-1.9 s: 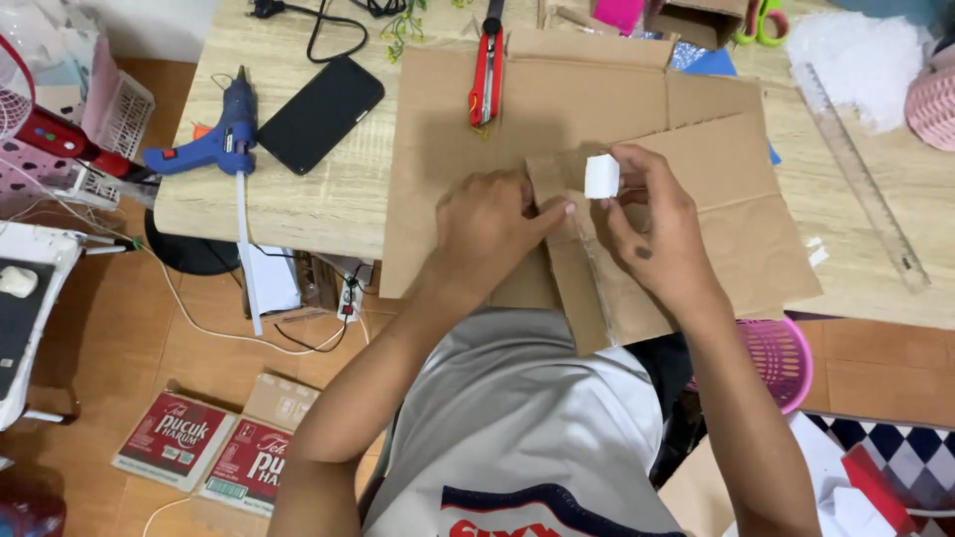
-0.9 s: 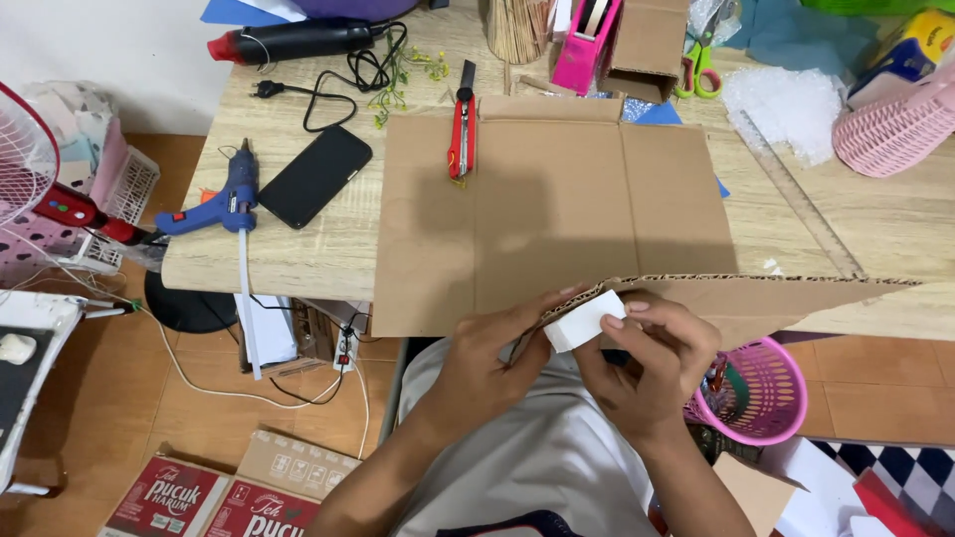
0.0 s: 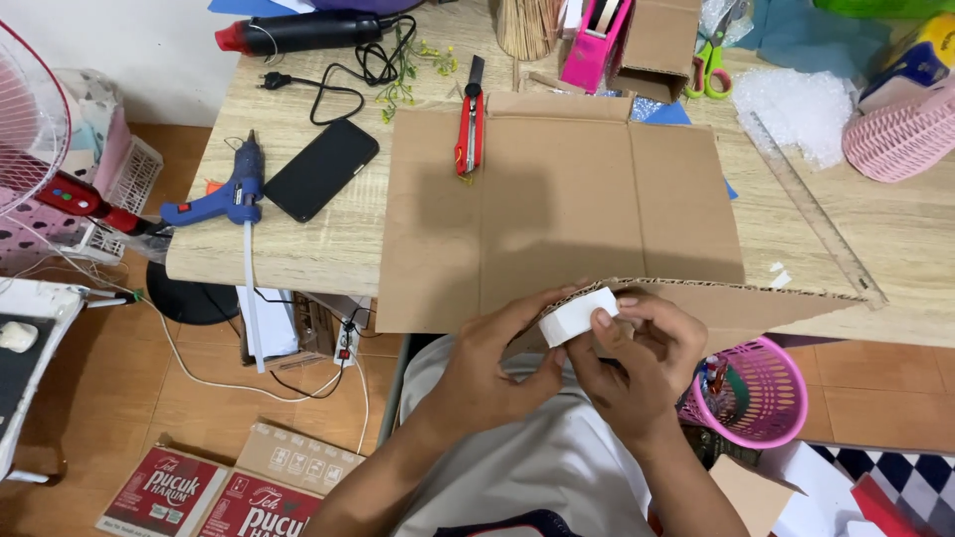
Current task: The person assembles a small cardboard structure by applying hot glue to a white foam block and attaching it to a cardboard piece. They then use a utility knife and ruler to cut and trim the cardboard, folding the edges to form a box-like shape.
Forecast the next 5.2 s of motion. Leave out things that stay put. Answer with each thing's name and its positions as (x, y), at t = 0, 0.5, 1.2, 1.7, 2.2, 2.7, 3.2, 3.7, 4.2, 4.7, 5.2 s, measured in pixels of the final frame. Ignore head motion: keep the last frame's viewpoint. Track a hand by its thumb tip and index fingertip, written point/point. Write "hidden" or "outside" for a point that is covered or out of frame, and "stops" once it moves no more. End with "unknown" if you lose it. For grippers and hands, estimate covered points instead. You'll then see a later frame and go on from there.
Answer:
white foam block: (577, 316) (536, 327) (555, 358) (531, 322) (539, 329) (544, 350) (543, 332) (556, 189) (578, 141) (558, 134) (560, 141)
small cardboard piece with taped flap: (707, 309) (613, 338) (622, 361) (598, 353) (605, 352) (612, 365) (610, 351) (584, 313) (625, 251) (606, 226) (580, 217)
left hand: (564, 351)/(573, 292) (547, 350)/(546, 309) (560, 382)/(569, 335) (531, 330)/(529, 315) (542, 352)/(544, 308) (550, 360)/(550, 331) (539, 350)/(541, 323) (577, 199)/(567, 193) (594, 148)/(574, 163) (569, 140)/(543, 147) (559, 153)/(547, 125)
right hand: (592, 319)/(600, 315) (568, 354)/(610, 317) (571, 372)/(588, 343) (545, 347)/(566, 320) (557, 347)/(571, 321) (549, 368)/(562, 339) (550, 356)/(556, 321) (632, 244)/(621, 219) (645, 173)/(626, 158) (615, 163)/(612, 154) (582, 164)/(587, 137)

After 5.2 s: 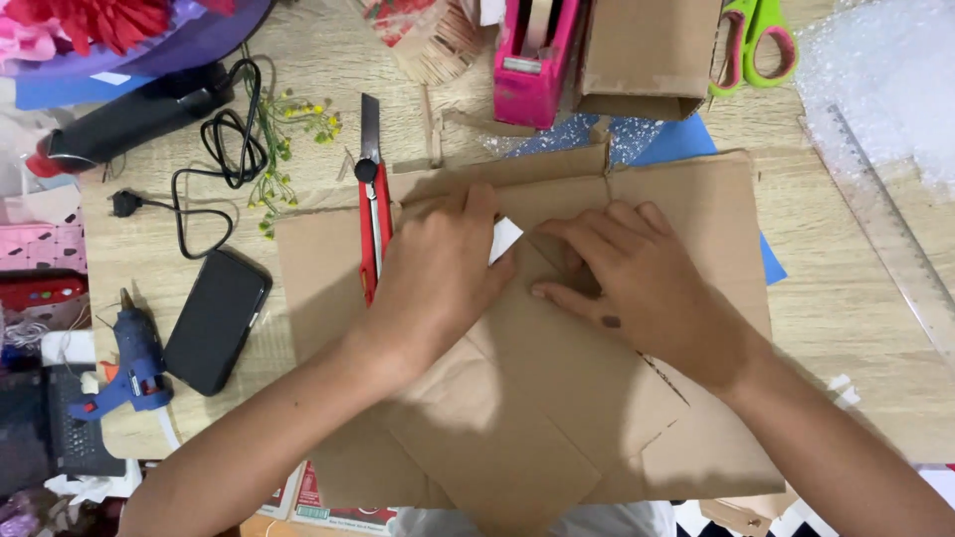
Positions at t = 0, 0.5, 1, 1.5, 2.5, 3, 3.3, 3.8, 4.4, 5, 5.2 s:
white foam block: (504, 237) (533, 255) (573, 247) (569, 226) (509, 466) (457, 300) (450, 297) (471, 283) (497, 299) (511, 311) (522, 321)
small cardboard piece with taped flap: (534, 380) (513, 382) (500, 391) (573, 400) outside (553, 494) (520, 477) (532, 485) (569, 509) (585, 515) outside
left hand: (506, 249)/(479, 222) (530, 273)/(527, 238) (489, 296)/(494, 218) (476, 286)/(490, 239) outside/(524, 480) (465, 318)/(423, 338) (440, 323)/(423, 312) (467, 311)/(443, 271) (518, 330)/(488, 326) (527, 330)/(498, 340) (534, 340)/(492, 352)
right hand: (533, 290)/(538, 239) (563, 278)/(552, 208) (589, 264)/(569, 221) (595, 238)/(577, 188) outside (547, 374)/(527, 322) (491, 390)/(493, 325) (481, 404)/(505, 319) (494, 400)/(504, 331) (504, 403)/(529, 330) (497, 427)/(531, 373)

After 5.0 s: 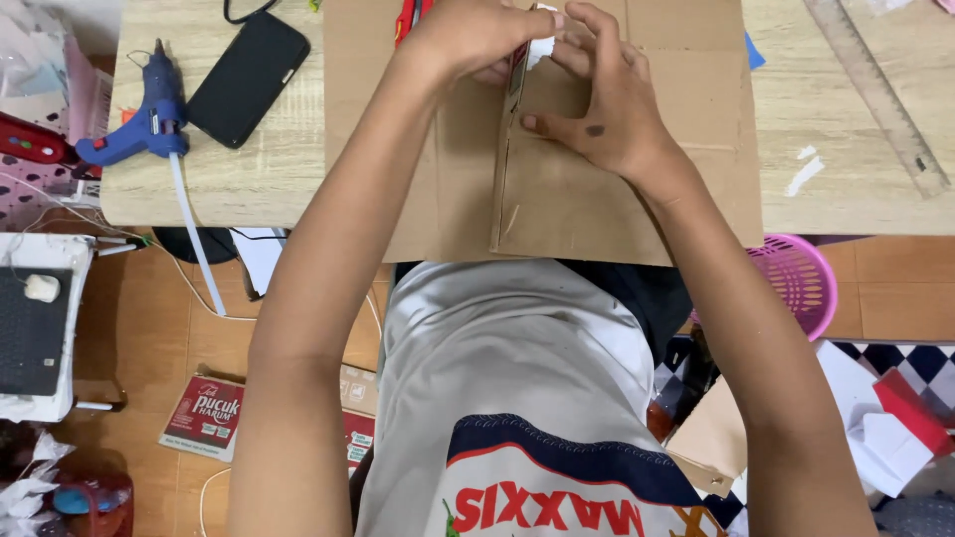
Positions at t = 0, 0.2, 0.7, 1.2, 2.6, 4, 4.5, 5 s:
white foam block: (542, 34) (552, 39) (528, 40) (507, 40) (499, 5) (528, 7) (528, 7) (540, 10)
small cardboard piece with taped flap: (604, 161) (616, 169) (623, 167) (590, 150) (553, 104) (575, 93) stops
red utility knife: (409, 15) (409, 15) (409, 15) hidden outside (510, 115) (513, 115) (522, 117)
left hand: (561, 19)/(531, 49) (564, 39)/(529, 42) (562, 32)/(530, 45) (501, 21)/(481, 16) outside (497, 47)/(528, 28) (500, 48)/(529, 25) (513, 60)/(528, 33)
right hand: (526, 129)/(563, 15) (523, 127)/(569, 19) (602, 80)/(585, 38) (554, 104)/(561, 31) (521, 55)/outside (564, 58)/(565, 38) (567, 46)/(565, 31) outside

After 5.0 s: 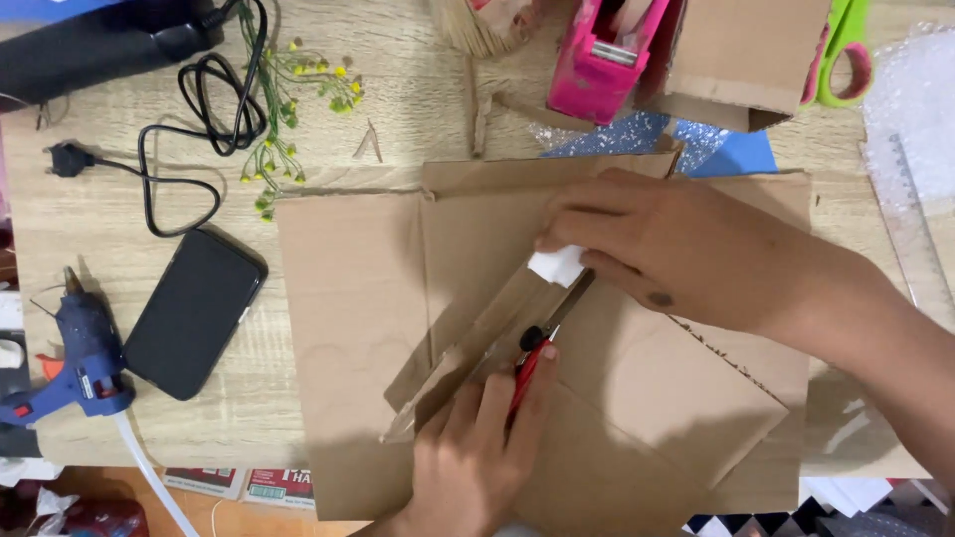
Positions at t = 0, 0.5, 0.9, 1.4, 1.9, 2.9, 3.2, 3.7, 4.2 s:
white foam block: (558, 263) (582, 275) (585, 277) (588, 273) (589, 274) (589, 273) (585, 271) (559, 260) (559, 260)
red utility knife: (531, 361) (535, 362) (537, 362) (542, 354) (537, 362) (518, 388) (511, 394) (508, 395) (501, 390)
left hand: (526, 368)/(547, 349) (527, 373)/(554, 349) (517, 374)/(561, 351) (517, 383)/(560, 339) (507, 397)/(556, 350) (491, 420)/(531, 382) (484, 427)/(525, 387) (486, 419)/(519, 389) (469, 419)/(514, 383)
right hand: (592, 245)/(558, 257) (629, 267)/(580, 274) (632, 258)/(584, 271) (612, 286)/(583, 276) (577, 331)/(587, 276) (579, 328)/(587, 275) (580, 327)/(586, 272) (556, 381)/(609, 296) (543, 413)/(582, 311)

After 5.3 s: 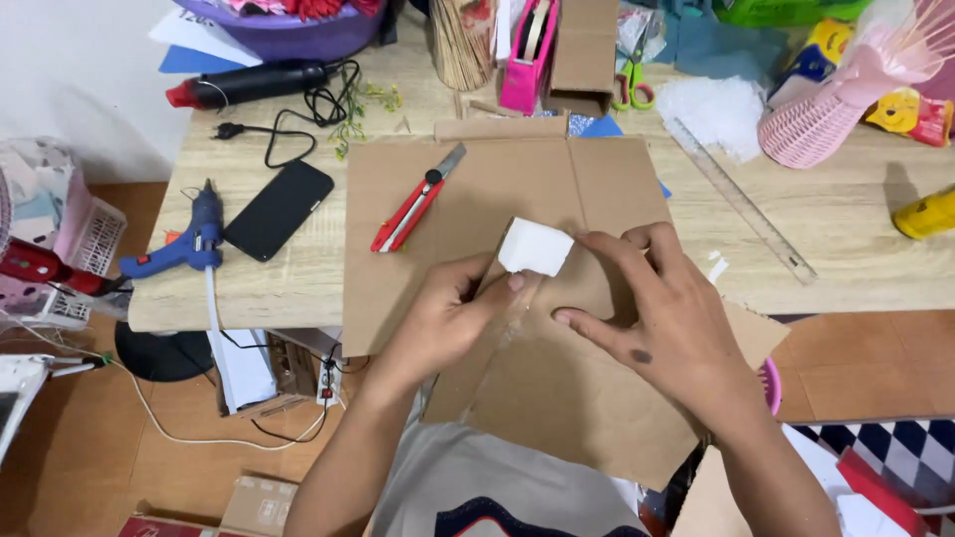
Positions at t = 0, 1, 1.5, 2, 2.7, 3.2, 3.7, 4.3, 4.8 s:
white foam block: (534, 248) (534, 273) (621, 207) (739, 127) (548, 169) (579, 135) (604, 109) (528, 144) (559, 135)
small cardboard piece with taped flap: (589, 365) (534, 381) (534, 361) (528, 325) (517, 329) (519, 327) (541, 235) (584, 201) (553, 188)
left hand: (519, 275)/(479, 306) (500, 300)/(495, 329) (484, 298)/(495, 313) (458, 256)/(460, 251) (453, 230)/(447, 271) (463, 227)/(442, 267) (476, 142)/(459, 172) (488, 153)/(482, 144) (476, 116)/(482, 137)
right hand: (562, 318)/(584, 236) (526, 289)/(526, 257) (627, 204)/(587, 197) (738, 140)/(718, 109) (547, 196)/(547, 165) (554, 175)/(563, 153) (598, 112)/(591, 96) (537, 128)/(533, 119) (565, 133)/(560, 125)

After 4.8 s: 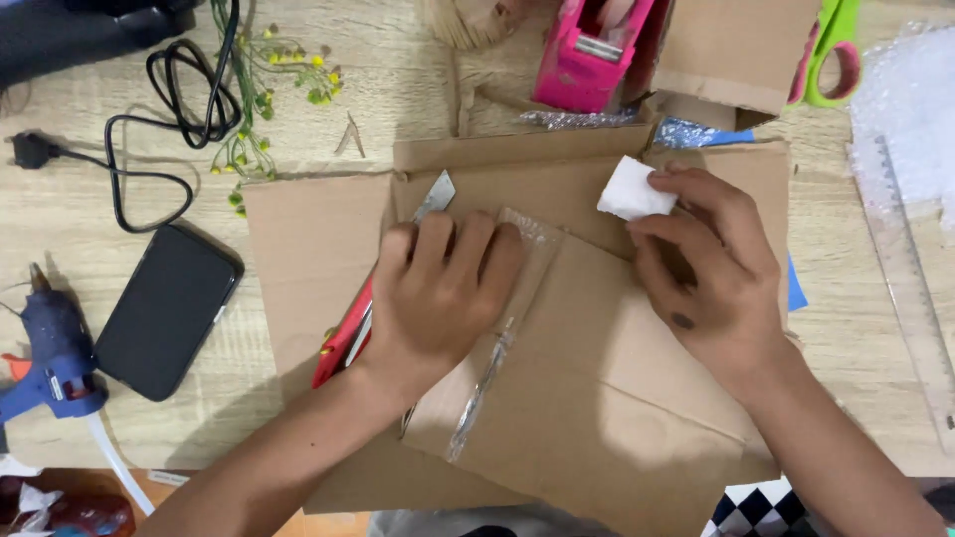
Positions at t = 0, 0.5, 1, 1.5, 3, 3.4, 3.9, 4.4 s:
white foam block: (636, 189) (502, 127) (479, 77) (479, 77) (479, 77) (479, 77) hidden hidden
small cardboard piece with taped flap: (604, 380) (599, 380) (582, 387) (591, 380) (589, 414) stops
clear plastic ruler: (910, 291) (910, 291) (910, 291) (910, 291) (550, 348) (540, 314) (543, 337) (547, 339)
left hand: (477, 222)/(487, 257) (478, 244)/(489, 261) (456, 253)/(470, 264) (517, 305)/(531, 225) outside/(473, 506) (485, 487)/(468, 444) outside/(484, 509) outside/(476, 510)
right hand: (649, 227)/(642, 223) (531, 167)/(530, 162) (705, 202)/(673, 193) (694, 367)/(728, 289) (567, 450)/(667, 376) (583, 330)/(596, 285) (564, 332)/(573, 292) (558, 320)/(571, 280)

